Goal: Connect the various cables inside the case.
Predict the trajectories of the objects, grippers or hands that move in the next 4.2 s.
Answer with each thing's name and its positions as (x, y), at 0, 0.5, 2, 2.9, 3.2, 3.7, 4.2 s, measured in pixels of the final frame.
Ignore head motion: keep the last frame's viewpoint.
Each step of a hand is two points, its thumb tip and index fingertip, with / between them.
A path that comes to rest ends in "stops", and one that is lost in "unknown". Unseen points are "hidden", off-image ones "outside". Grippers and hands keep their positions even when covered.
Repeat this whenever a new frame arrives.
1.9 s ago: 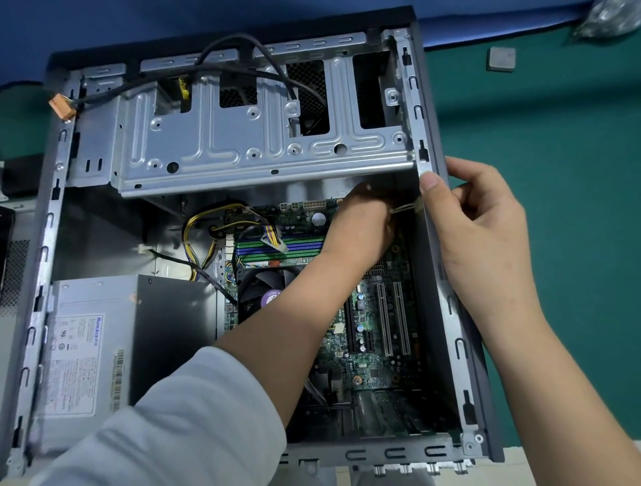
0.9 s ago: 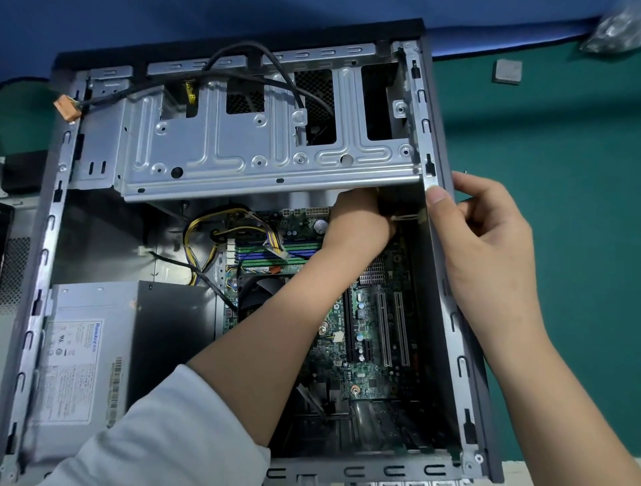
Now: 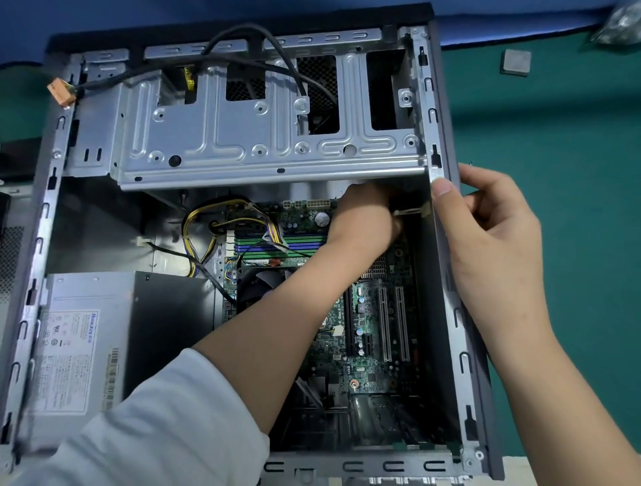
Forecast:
black cable with orange connector: (200, 59) (200, 59) (200, 59) (182, 88) (231, 45) (215, 41) (241, 16)
black cable with yellow connector: (255, 27) (255, 27) (255, 27) (255, 27) outside outside (378, 2)
left hand: (392, 212)/(400, 195) (390, 216)/(400, 201) (321, 241)/(345, 218) (204, 144)/(192, 88) (204, 144)/(197, 92) (286, 14)/outside (267, 43)/(297, 66)
right hand: (441, 176)/(445, 168) (441, 177)/(445, 168) (438, 180)/(453, 149) (303, 82)/(287, 64) (306, 58)/(314, 58) (294, 61)/(305, 60) (342, 48)/(355, 27)

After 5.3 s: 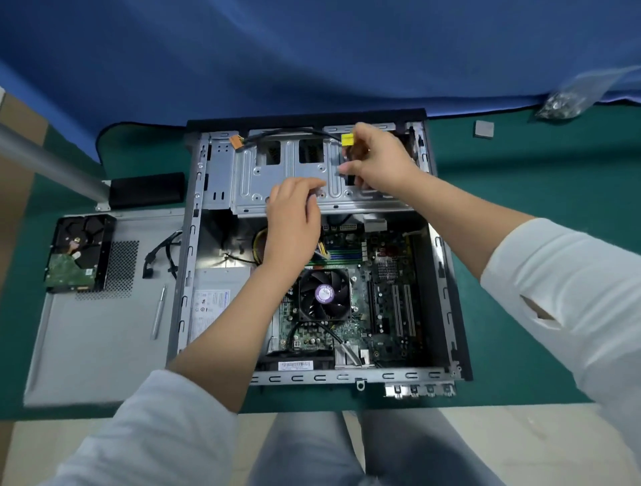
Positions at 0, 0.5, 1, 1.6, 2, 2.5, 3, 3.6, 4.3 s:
black cable with yellow connector: (350, 153) (358, 167) (334, 225) (374, 257) (385, 260) (375, 265) (341, 233) stops
left hand: (310, 195)/(324, 183) (344, 235)/(339, 229) (358, 246)/(358, 249) (377, 268)/(370, 248) (376, 258)/(381, 262) (404, 263)/(398, 261) (392, 255)/(393, 248) (404, 253)/(406, 249) (404, 252)/(404, 253)
right hand: (340, 166)/(353, 154) (362, 151)/(359, 157) (389, 188)/(379, 188) (392, 253)/(399, 241) (407, 255)/(407, 235) (400, 257)/(401, 233) (410, 251)/(407, 237) (431, 234)/(433, 212) (429, 235)/(434, 212)

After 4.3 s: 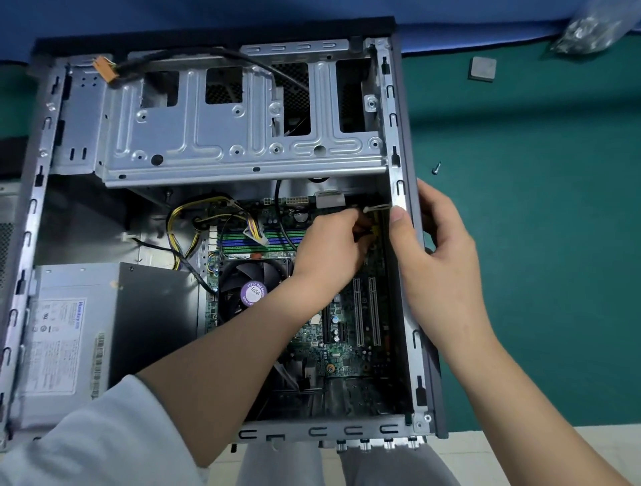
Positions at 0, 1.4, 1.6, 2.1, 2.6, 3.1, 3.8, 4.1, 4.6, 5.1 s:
black cable with yellow connector: (278, 215) (278, 217) (278, 218) (279, 218) (279, 215) (278, 216) (278, 214) (277, 213) (279, 212) (294, 217)
left hand: (369, 234)/(367, 235) (375, 233)/(372, 221) (376, 233)/(373, 223) (373, 229)/(367, 220) (377, 229)/(369, 222) (374, 227)/(365, 228) (376, 225)/(369, 226) (368, 236)/(364, 229) (368, 226)/(368, 231) (368, 220)/(358, 228)

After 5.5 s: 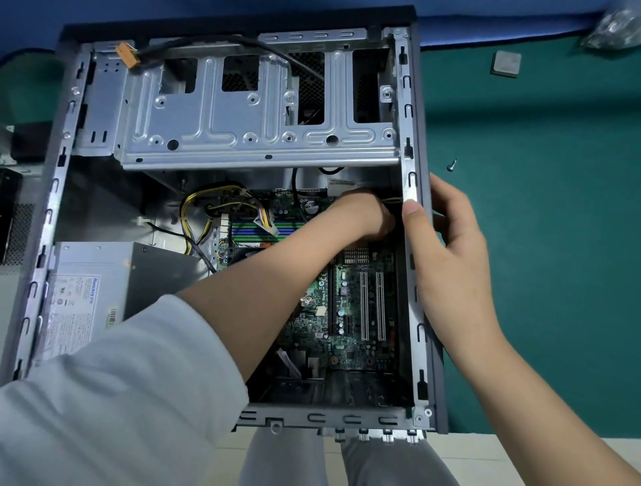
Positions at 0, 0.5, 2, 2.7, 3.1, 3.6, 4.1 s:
black cable with orange connector: (222, 38) (222, 38) (222, 38) (223, 39) outside (279, 23) (291, 34)
black cable with yellow connector: (295, 198) (298, 198) (330, 238) (266, 210) stops
left hand: (387, 222)/(375, 232) (388, 216)/(374, 221) (333, 219)/(337, 219) (212, 123)/(227, 116) (209, 125)/(228, 116) (210, 126)/(230, 114) (251, 209)/(259, 191)
right hand: (409, 204)/(416, 169) (409, 205)/(417, 171) (401, 197)/(404, 142) (264, 51)/(269, 32) outside (297, 68)/(280, 58) (287, 40)/(288, 73)

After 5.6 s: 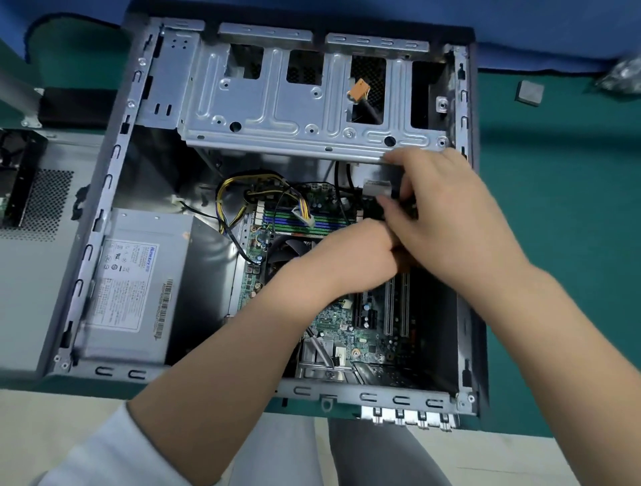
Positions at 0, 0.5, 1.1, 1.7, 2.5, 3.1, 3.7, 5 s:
black cable with orange connector: (338, 180) (343, 212) (450, 225) (443, 296) (511, 273) (551, 250) (551, 252) (518, 256)
left hand: (418, 252)/(404, 267) (409, 269)/(406, 281) (373, 285)/(393, 274) (357, 207)/(328, 206) (405, 218)/(393, 220) (422, 222)/(390, 207) (425, 219)/(403, 212) (407, 221)/(413, 223)
right hand: (388, 195)/(386, 163) (416, 234)/(378, 187) (405, 261)/(463, 147) (484, 221)/(481, 193) (524, 218)/(484, 249) (514, 220)/(473, 247) (517, 222)/(473, 249) (497, 217)/(452, 241)

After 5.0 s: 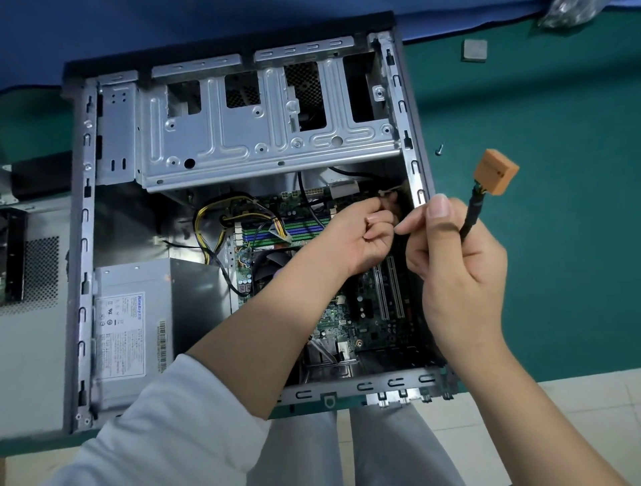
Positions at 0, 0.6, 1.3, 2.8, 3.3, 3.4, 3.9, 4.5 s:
black cable with orange connector: (464, 230) (449, 220) (334, 235) (423, 231) (425, 227) stops
left hand: (380, 207)/(383, 210) (379, 197)/(379, 205) (214, 250)/(224, 248) (218, 255)/(226, 263) (215, 253)/(226, 261) (215, 253)/(226, 261) stops
right hand: (437, 198)/(401, 230) (414, 208)/(396, 217) (354, 286)/(316, 302) (407, 293)/(410, 311) (404, 291)/(406, 308) (404, 291)/(406, 308) (402, 296)/(407, 297) (403, 291)/(404, 302)

